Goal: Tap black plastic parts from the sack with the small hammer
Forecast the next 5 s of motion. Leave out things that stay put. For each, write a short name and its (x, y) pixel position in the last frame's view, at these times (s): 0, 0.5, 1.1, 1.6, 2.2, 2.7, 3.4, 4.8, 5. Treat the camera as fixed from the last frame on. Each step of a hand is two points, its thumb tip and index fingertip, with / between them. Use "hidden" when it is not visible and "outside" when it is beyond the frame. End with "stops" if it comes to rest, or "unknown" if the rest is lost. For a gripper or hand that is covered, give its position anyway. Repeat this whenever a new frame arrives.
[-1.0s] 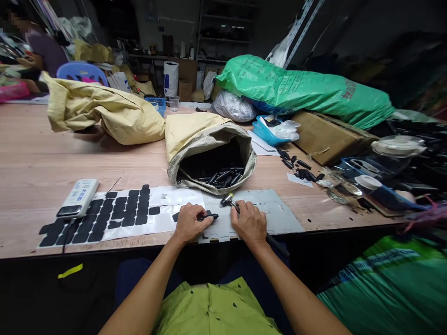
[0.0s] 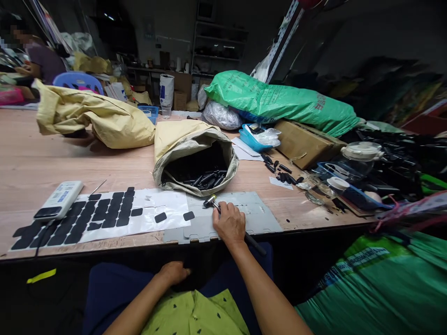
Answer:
small hammer: (211, 203) (211, 203) (211, 202) (208, 209) (201, 213) (213, 207) (222, 201) stops
black plastic part: hidden hidden (198, 215) (199, 217) (195, 216) (199, 217) (199, 246) hidden hidden
left hand: (193, 274)/(192, 269) (197, 183)/(195, 180) (198, 219)/(197, 216) (198, 220)/(196, 215) (198, 221)/(194, 217) (198, 220)/(194, 216) (197, 255)/(195, 246) (189, 210)/(188, 203) (170, 177)/(168, 176)
right hand: (217, 209)/(221, 207) (217, 209)/(220, 207) (218, 208)/(219, 205) (213, 220)/(209, 208) (207, 223)/(203, 213) (218, 217)/(214, 209) (228, 208)/(228, 202) stops

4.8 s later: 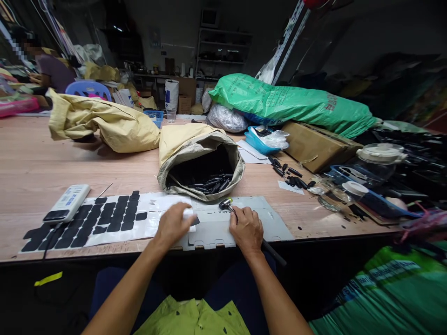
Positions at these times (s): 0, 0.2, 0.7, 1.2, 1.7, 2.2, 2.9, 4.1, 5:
small hammer: (227, 205) (227, 206) (227, 205) (219, 208) (195, 220) (206, 215) (214, 207) stops
black plastic part: hidden hidden (180, 201) (190, 221) (186, 222) (191, 222) (194, 226) hidden hidden
left hand: (193, 215)/(192, 209) (174, 182)/(172, 180) (181, 202)/(180, 201) (190, 224)/(192, 220) (190, 225)/(194, 220) (191, 225)/(193, 220) (195, 227)/(195, 229) (195, 200)/(197, 196) (192, 182)/(194, 180)
right hand: (234, 213)/(233, 207) (234, 214)/(233, 207) (234, 213)/(233, 208) (223, 218)/(220, 213) (203, 231)/(198, 219) (213, 225)/(208, 214) (222, 213)/(220, 209) stops

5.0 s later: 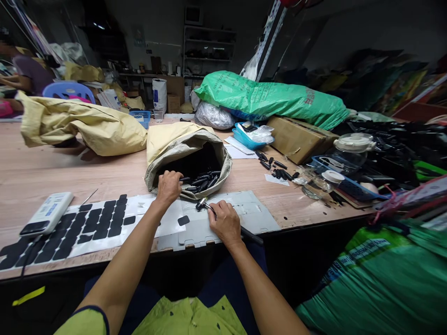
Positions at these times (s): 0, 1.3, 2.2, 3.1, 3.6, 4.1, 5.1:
small hammer: (203, 205) (189, 219) (203, 205) (205, 204) (206, 204) (205, 203) (202, 207)
left hand: (181, 182)/(183, 179) (180, 224)/(182, 220) (181, 225)/(182, 219) (191, 279)/(195, 275) (192, 204)/(194, 201) (185, 186)/(191, 184) (184, 226)/(184, 221)
right hand: (211, 210)/(211, 208) (195, 232)/(188, 220) (211, 213)/(207, 204) (213, 211)/(211, 205) (212, 210)/(211, 205) (212, 210)/(211, 205) (209, 215)/(207, 212)

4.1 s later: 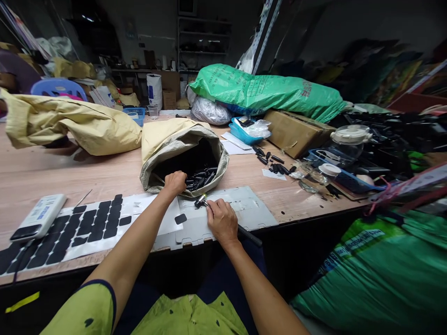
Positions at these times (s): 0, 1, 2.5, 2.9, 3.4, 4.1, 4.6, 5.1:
black plastic part: hidden hidden hidden hidden hidden hidden (179, 183) (180, 222)
left hand: (181, 184)/(187, 182) (180, 225)/(181, 219) (179, 225)/(180, 220) (184, 232)/(185, 227) (189, 272)/(191, 270) (184, 189)/(181, 187) (182, 185)/(178, 185) (181, 225)/(179, 219)

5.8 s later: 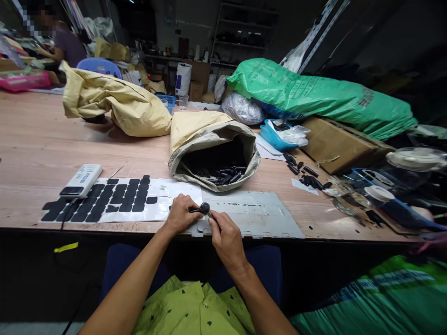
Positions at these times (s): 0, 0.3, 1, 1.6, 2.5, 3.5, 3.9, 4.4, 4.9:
small hammer: (206, 209) (210, 209) (229, 197) (229, 197) (229, 198) (226, 198) (202, 206) (209, 206) (220, 198)
black plastic part: hidden hidden hidden hidden (226, 174) (198, 207) (194, 207) (197, 208) (198, 208)
left hand: (200, 213)/(200, 212) (201, 213)/(199, 212) (203, 219)/(201, 216) (205, 263)/(205, 262) (229, 177)/(223, 173) (200, 210)/(200, 206) stops
right hand: (213, 218)/(207, 211) (216, 219)/(210, 212) (238, 203)/(234, 198) (238, 203)/(235, 198) (237, 203)/(234, 197) (230, 208)/(226, 200) (210, 214)/(204, 206) (216, 214)/(210, 208) (229, 203)/(226, 198)

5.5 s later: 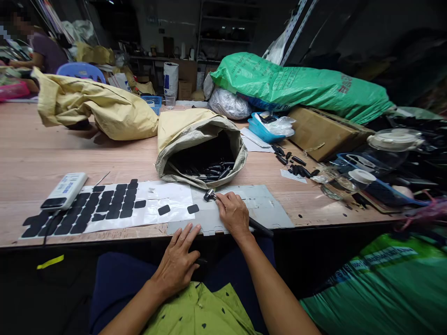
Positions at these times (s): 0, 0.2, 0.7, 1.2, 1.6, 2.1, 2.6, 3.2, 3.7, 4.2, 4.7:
small hammer: (211, 195) (210, 195) (211, 195) (210, 195) (211, 194) (211, 196) (193, 207) (197, 207) (212, 196) stops
black plastic part: (200, 262) (203, 272) hidden hidden hidden hidden hidden hidden hidden hidden hidden
left hand: (195, 263)/(199, 260) (195, 272)/(202, 267) (217, 213)/(219, 213) (210, 179)/(208, 182) (188, 200)/(187, 203) (191, 213)/(188, 209) (190, 213)/(186, 211) (190, 213)/(186, 212) (191, 214)/(188, 210) (197, 267)/(198, 263) (198, 266)/(199, 261)
right hand: (219, 201)/(216, 195) (218, 200)/(216, 195) (218, 200)/(216, 195) (218, 200)/(216, 195) (218, 200)/(216, 195) (219, 201)/(216, 196) (199, 217)/(193, 209) (205, 214)/(199, 208) (220, 200)/(217, 195) stops

